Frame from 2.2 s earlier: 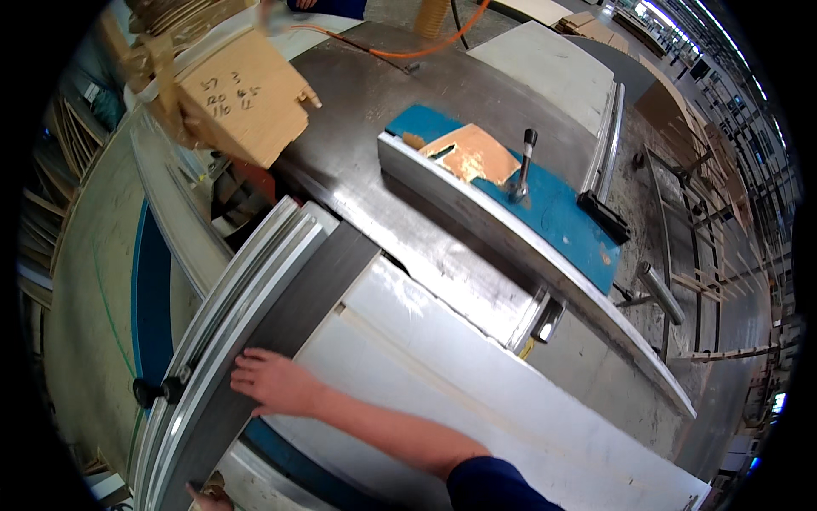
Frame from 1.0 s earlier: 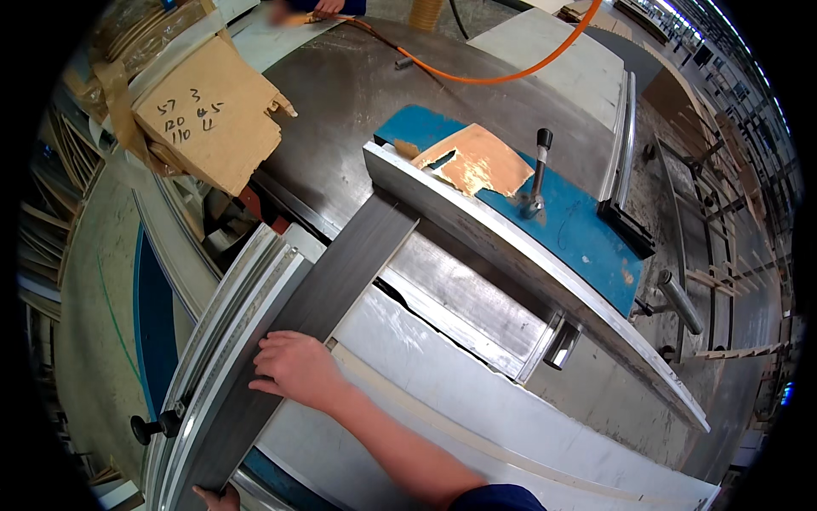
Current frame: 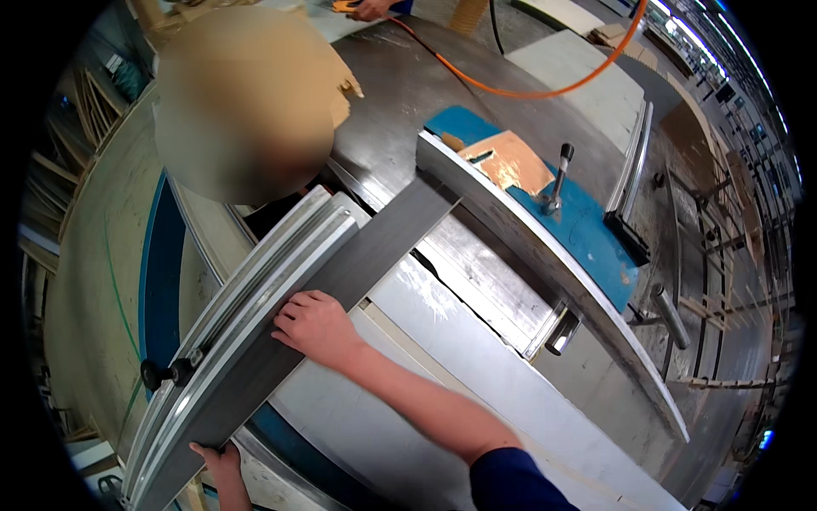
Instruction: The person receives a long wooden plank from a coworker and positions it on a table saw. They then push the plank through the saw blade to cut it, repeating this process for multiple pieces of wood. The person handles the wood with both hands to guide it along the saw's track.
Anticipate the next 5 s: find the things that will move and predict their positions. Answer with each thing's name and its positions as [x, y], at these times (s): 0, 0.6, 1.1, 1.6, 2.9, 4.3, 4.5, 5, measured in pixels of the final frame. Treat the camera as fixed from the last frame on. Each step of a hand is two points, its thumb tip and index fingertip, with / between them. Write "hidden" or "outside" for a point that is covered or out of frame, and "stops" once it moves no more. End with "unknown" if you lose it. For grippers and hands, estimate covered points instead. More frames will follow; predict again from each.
long dark wooden plank: [283, 335] [266, 367] [262, 361] [260, 347] [201, 361] [263, 361] [267, 354] [267, 348]
sliding saw table with aluminium crosscut fence: [230, 307] [230, 307] [239, 313] [235, 306] [206, 299] [221, 321] stops
left hand: [191, 440]/[201, 426] [200, 436]/[211, 424] [228, 298]/[216, 301] [225, 282]/[215, 287] [202, 253]/[192, 260] [195, 425]/[208, 419] [201, 422]/[215, 420] [199, 422]/[219, 417]
right hand: [277, 338]/[287, 327] [294, 327]/[306, 323] [295, 324]/[306, 320] [287, 313]/[297, 308] [261, 281]/[261, 270] [293, 329]/[300, 323] [303, 316]/[310, 310] [305, 317]/[311, 310]

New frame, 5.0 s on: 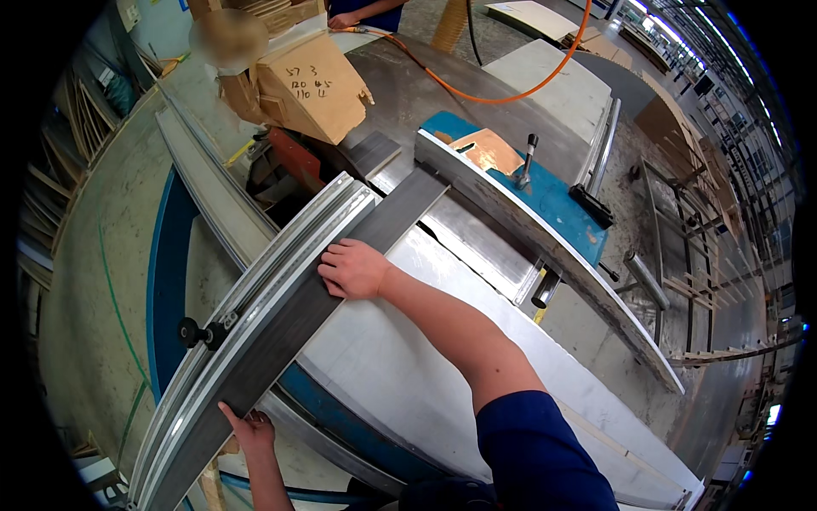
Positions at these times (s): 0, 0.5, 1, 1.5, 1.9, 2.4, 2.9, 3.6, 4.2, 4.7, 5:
long dark wooden plank: [288, 319] [290, 318] [304, 309] [304, 307] [290, 299] [269, 273] [238, 296] [244, 356] [265, 359] [283, 329] [285, 333]
sliding saw table with aluminium crosscut fence: [245, 296] [245, 296] [245, 296] [248, 290] [237, 282] [225, 260] [222, 263] [235, 305] [245, 303] stops
left hand: [217, 403]/[236, 399] [216, 403]/[234, 393] [240, 335]/[233, 324] [254, 261]/[236, 265] [249, 250]/[233, 254] [235, 226]/[220, 232] [236, 215]/[223, 218] [263, 286]/[248, 273] [202, 426]/[212, 414] [220, 396]/[235, 392] [210, 411]/[221, 407]
right hand: [327, 282]/[333, 275] [330, 280]/[336, 272] [325, 283]/[332, 274] [319, 280]/[328, 274] [309, 267]/[319, 260] [290, 244]/[298, 235] [292, 231]/[294, 218] [334, 262]/[329, 249] [322, 301]/[328, 292] [320, 294]/[325, 288] [319, 293]/[326, 288]

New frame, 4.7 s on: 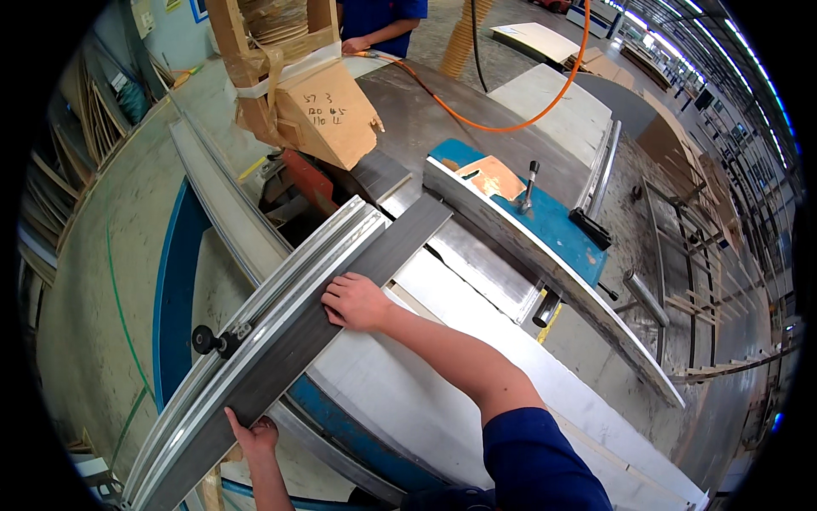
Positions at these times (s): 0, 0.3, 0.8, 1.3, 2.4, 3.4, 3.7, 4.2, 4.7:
long dark wooden plank: [291, 342] [292, 347] [293, 338] [295, 336] [309, 322] [256, 292] [233, 330] [252, 367] [275, 374]
sliding saw table with aluminium crosscut fence: [258, 312] [258, 312] [258, 312] [258, 312] [259, 299] [229, 267] [225, 279] [244, 312] [256, 320]
left hand: [224, 405]/[240, 402] [213, 419]/[224, 416] [214, 418]/[225, 412] [216, 419]/[232, 413] [259, 278]/[245, 279] [243, 234]/[231, 236] [253, 239]/[239, 241] [272, 304]/[259, 295] [205, 441]/[213, 432]
right hand: [328, 309]/[333, 304] [328, 309]/[335, 304] [334, 303]/[340, 295] [333, 302]/[340, 293] [321, 296]/[329, 290] [296, 249]/[301, 242] [306, 254]/[309, 245] [335, 280]/[332, 271] [337, 307]/[341, 299]

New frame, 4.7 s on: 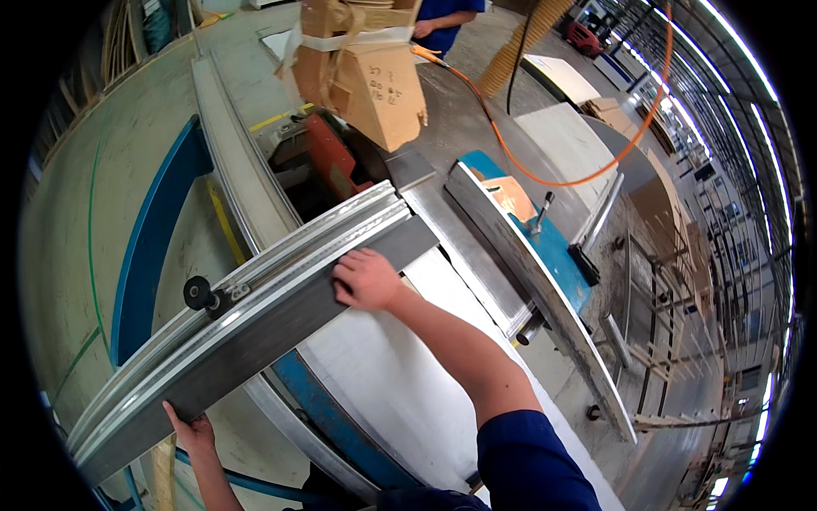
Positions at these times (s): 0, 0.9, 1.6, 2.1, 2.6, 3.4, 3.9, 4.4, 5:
long dark wooden plank: [255, 342] [280, 320] [281, 320] [290, 315] [302, 307] [267, 256] [220, 276] [223, 328] [247, 348]
sliding saw table with aluminium crosscut fence: [253, 281] [258, 276] [258, 276] [258, 276] [258, 275] [229, 230] [222, 228] [237, 264] [250, 279]
left hand: [163, 401]/[172, 393] [181, 383]/[192, 380] [181, 383]/[191, 377] [201, 395]/[208, 394] [277, 247]/[258, 244] [251, 199]/[238, 199] [252, 193]/[240, 190] [262, 249]/[250, 237] [163, 401]/[173, 394]
right hand: [338, 285]/[345, 278] [322, 292]/[323, 283] [329, 288]/[336, 281] [336, 285]/[346, 279] [331, 283]/[341, 278] [300, 234]/[308, 228] [301, 226]/[307, 218] [326, 260]/[328, 251] [320, 301]/[329, 293]

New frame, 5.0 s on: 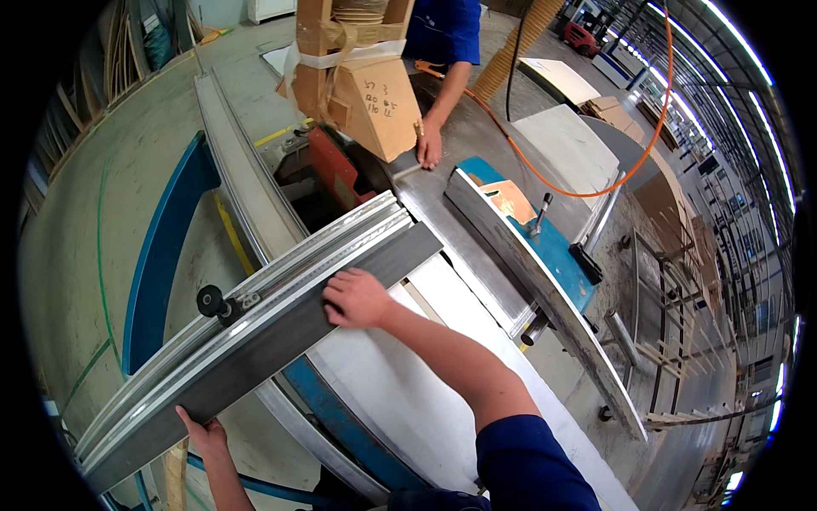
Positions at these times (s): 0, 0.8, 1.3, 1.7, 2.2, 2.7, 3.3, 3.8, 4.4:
long dark wooden plank: [260, 353] [287, 332] [291, 325] [302, 318] [304, 318] [308, 318] [295, 279] [258, 267] [246, 309]
sliding saw table with aluminium crosscut fence: [263, 286] [265, 284] [265, 284] [265, 284] [265, 284] [269, 283] [250, 259] [237, 237] [246, 258]
left hand: [177, 404]/[186, 398] [204, 381]/[217, 373] [208, 378]/[228, 372] [212, 374]/[234, 371] [218, 374]/[237, 371] [294, 263]/[278, 257] [275, 228]/[259, 229] [262, 200]/[249, 203] [273, 220]/[260, 220]
right hand: [331, 307]/[338, 299] [329, 303]/[335, 295] [337, 296]/[343, 290] [344, 290]/[350, 284] [347, 289]/[354, 284] [346, 289]/[354, 283] [324, 261]/[332, 255] [307, 233]/[314, 225] [323, 252]/[326, 243]

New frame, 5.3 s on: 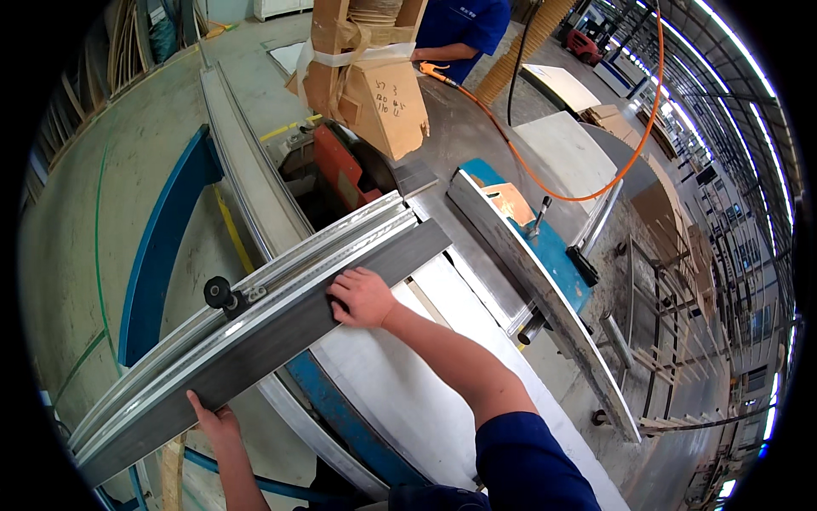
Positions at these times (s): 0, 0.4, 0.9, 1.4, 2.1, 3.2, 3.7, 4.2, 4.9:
long dark wooden plank: [266, 342] [280, 334] [281, 332] [293, 323] [289, 325] [287, 286] [294, 316] [303, 317] [303, 303]
left hand: [186, 389]/[194, 383] [213, 370]/[227, 367] [217, 367]/[235, 364] [218, 366]/[241, 362] [197, 378]/[210, 371] [178, 399]/[153, 375] [182, 378]/[190, 374] [236, 396]/[240, 394] [292, 238]/[277, 241]
right hand: [337, 302]/[338, 293] [333, 299]/[335, 289] [335, 297]/[339, 288] [343, 292]/[350, 285] [335, 294]/[343, 284] [314, 295]/[317, 285] [334, 292]/[344, 288] [345, 283]/[354, 281] [339, 272]/[349, 269]

